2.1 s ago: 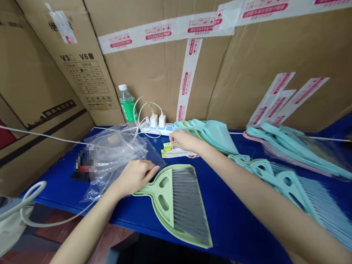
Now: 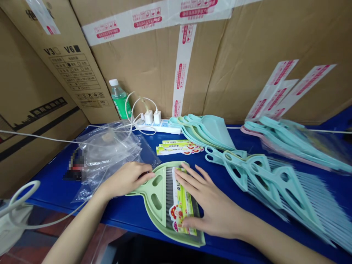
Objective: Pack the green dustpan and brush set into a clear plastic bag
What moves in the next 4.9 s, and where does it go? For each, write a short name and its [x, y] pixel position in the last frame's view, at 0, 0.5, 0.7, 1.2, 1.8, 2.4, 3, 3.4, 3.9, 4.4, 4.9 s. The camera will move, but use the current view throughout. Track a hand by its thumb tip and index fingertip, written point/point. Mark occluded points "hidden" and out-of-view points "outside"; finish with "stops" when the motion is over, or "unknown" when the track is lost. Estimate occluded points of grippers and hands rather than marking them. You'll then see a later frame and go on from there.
green dustpan and brush set: [166, 198] [166, 198] [166, 198] [167, 197] [186, 197] [203, 199] stops
yellow-green printed label card: [184, 201] [183, 200] [183, 200] [183, 200] [204, 200] [221, 202] [222, 202] [223, 202] [223, 202] [223, 202] [224, 199]
clear plastic bag: [111, 158] [111, 158] [111, 158] [111, 158] [111, 158] [111, 158] [111, 161] [110, 160] [116, 172] [123, 182] [125, 184]
left hand: [156, 173]/[147, 183] [156, 173]/[147, 183] [155, 173]/[146, 183] [152, 196]/[143, 188] [169, 204]/[165, 186] [160, 166]/[163, 158] [125, 154]/[126, 148] [122, 161]/[130, 158] [127, 202]/[136, 200] [138, 215]/[145, 218] [165, 186]/[165, 169]
right hand: [179, 229]/[172, 175] [180, 235]/[172, 173] [181, 220]/[172, 170] [192, 218]/[181, 168] [200, 215]/[192, 164] [189, 217]/[178, 172] [188, 213]/[177, 173] [188, 208]/[179, 171] [187, 209]/[179, 170] unknown

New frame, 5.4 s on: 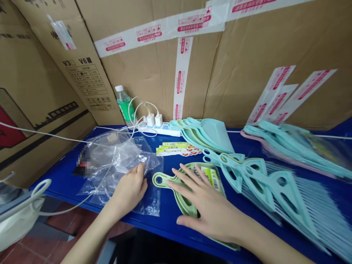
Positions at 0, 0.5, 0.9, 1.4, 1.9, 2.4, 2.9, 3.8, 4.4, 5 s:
green dustpan and brush set: [193, 197] [190, 197] [188, 196] [187, 194] [171, 184] [172, 180] [173, 177] [173, 173] [173, 177] [170, 180]
yellow-green printed label card: [211, 197] [208, 196] [206, 196] [205, 201] [186, 187] [187, 183] [187, 179] [190, 178] [188, 181] [185, 185]
clear plastic bag: [127, 181] [127, 182] [130, 187] [131, 184] [124, 181] [125, 181] [135, 178] [142, 174] [151, 176] [157, 180]
left hand: [142, 179]/[146, 167] [141, 176]/[147, 169] [148, 175]/[156, 167] [162, 185]/[163, 179] [147, 178]/[150, 173] [150, 175]/[159, 169] [158, 168]/[165, 160] [130, 161]/[135, 155] [140, 163]/[142, 158] [139, 166]/[140, 162]

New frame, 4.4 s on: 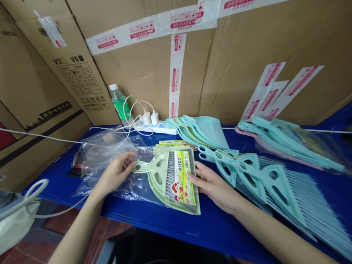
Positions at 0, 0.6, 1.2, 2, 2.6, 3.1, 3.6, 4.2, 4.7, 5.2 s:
green dustpan and brush set: [169, 175] [166, 178] [165, 176] [159, 174] [162, 179] [165, 181] stops
yellow-green printed label card: [183, 178] [181, 183] [179, 181] [176, 177] [185, 185] [188, 189] [186, 190] [181, 183] [180, 183] [177, 182]
clear plastic bag: [147, 175] [154, 179] [155, 177] [164, 178] [171, 186] [174, 189] stops
left hand: [136, 163]/[138, 157] [135, 165]/[136, 161] [134, 164]/[136, 161] [130, 161]/[130, 164] [133, 162]/[131, 163] [134, 163]/[138, 164] [137, 166]/[143, 167] stops
right hand: [185, 173]/[178, 163] [188, 165]/[178, 169] [190, 161]/[177, 166] [188, 178]/[183, 165] [203, 187]/[187, 173] [200, 197]/[187, 174] [192, 204]/[179, 174] [183, 198]/[177, 171] [186, 188]/[179, 172] [190, 181]/[184, 172]

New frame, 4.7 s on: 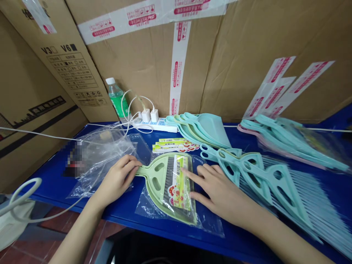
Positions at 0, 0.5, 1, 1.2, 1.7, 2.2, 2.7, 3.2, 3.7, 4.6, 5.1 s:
green dustpan and brush set: [166, 182] [166, 182] [166, 182] [165, 182] [164, 182] [167, 178] [169, 170] [174, 169] [173, 167] [177, 164] [177, 164]
yellow-green printed label card: [181, 183] [179, 183] [179, 182] [177, 182] [173, 187] [171, 185] [172, 180] [179, 178] [179, 177] stops
clear plastic bag: [176, 191] [176, 191] [176, 191] [175, 191] [170, 193] [170, 190] [172, 183] [175, 181] [174, 179] [178, 176] [178, 176]
left hand: [137, 167]/[143, 168] [137, 167]/[143, 168] [144, 178]/[147, 168] [142, 174]/[146, 167] [139, 169]/[150, 163] [155, 156]/[155, 157] [171, 149]/[170, 150] [178, 179]/[171, 177] [172, 188]/[168, 191] [168, 186]/[166, 194] [150, 192]/[160, 196]
right hand: [188, 189]/[180, 172] [192, 182]/[185, 172] [197, 180]/[187, 168] [197, 180]/[189, 168] [203, 173]/[184, 165] [199, 176]/[195, 181] [202, 192]/[196, 194] [196, 185]/[195, 191] [201, 185]/[195, 191] [204, 188]/[196, 189] [210, 191]/[197, 196]

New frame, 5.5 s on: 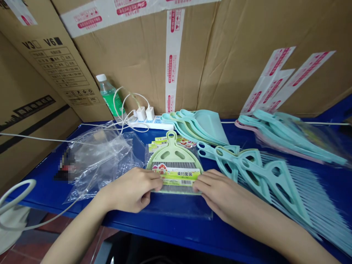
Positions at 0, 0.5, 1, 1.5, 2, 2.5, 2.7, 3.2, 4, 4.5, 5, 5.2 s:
clear plastic bag: [174, 177] [175, 177] [175, 177] [176, 177] [175, 177] [175, 172] [175, 171] [175, 168] stops
left hand: [144, 194]/[152, 198] [143, 190]/[149, 196] [149, 189]/[149, 199] [143, 191]/[153, 199] [138, 192]/[156, 197] [140, 194]/[156, 198] [145, 200]/[157, 199] [153, 185]/[150, 196] [155, 178]/[155, 182] [153, 178]/[159, 173] [151, 176]/[156, 175] [152, 176]/[156, 177]
right hand: [205, 190]/[197, 200] [202, 190]/[201, 202] [201, 189]/[201, 199] [207, 188]/[199, 195] [210, 201]/[202, 198] [205, 192]/[200, 196] [206, 189]/[201, 196] [204, 191]/[203, 198] [201, 182]/[203, 195] [201, 181]/[207, 195] [208, 181]/[205, 181] [207, 177]/[204, 179]

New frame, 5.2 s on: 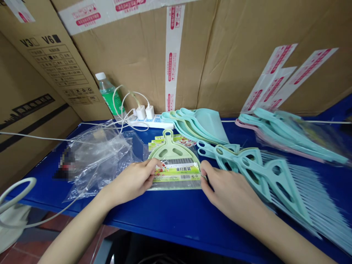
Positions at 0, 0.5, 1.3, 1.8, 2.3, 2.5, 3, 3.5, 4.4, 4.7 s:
left hand: [151, 175]/[156, 176] [150, 175]/[159, 177] [149, 173]/[155, 177] [149, 169]/[155, 173] [171, 189]/[175, 177] [168, 190]/[173, 174] [166, 184]/[169, 178] [163, 179]/[164, 181] [155, 172]/[147, 183] [153, 170]/[145, 180]
right hand: [206, 176]/[203, 178] [202, 176]/[190, 180] [182, 186]/[173, 176] [183, 185]/[173, 175] [184, 186]/[174, 176] [185, 186]/[172, 175] [188, 181]/[180, 177] [192, 178]/[188, 180] [199, 175]/[201, 185] [199, 174]/[200, 184]

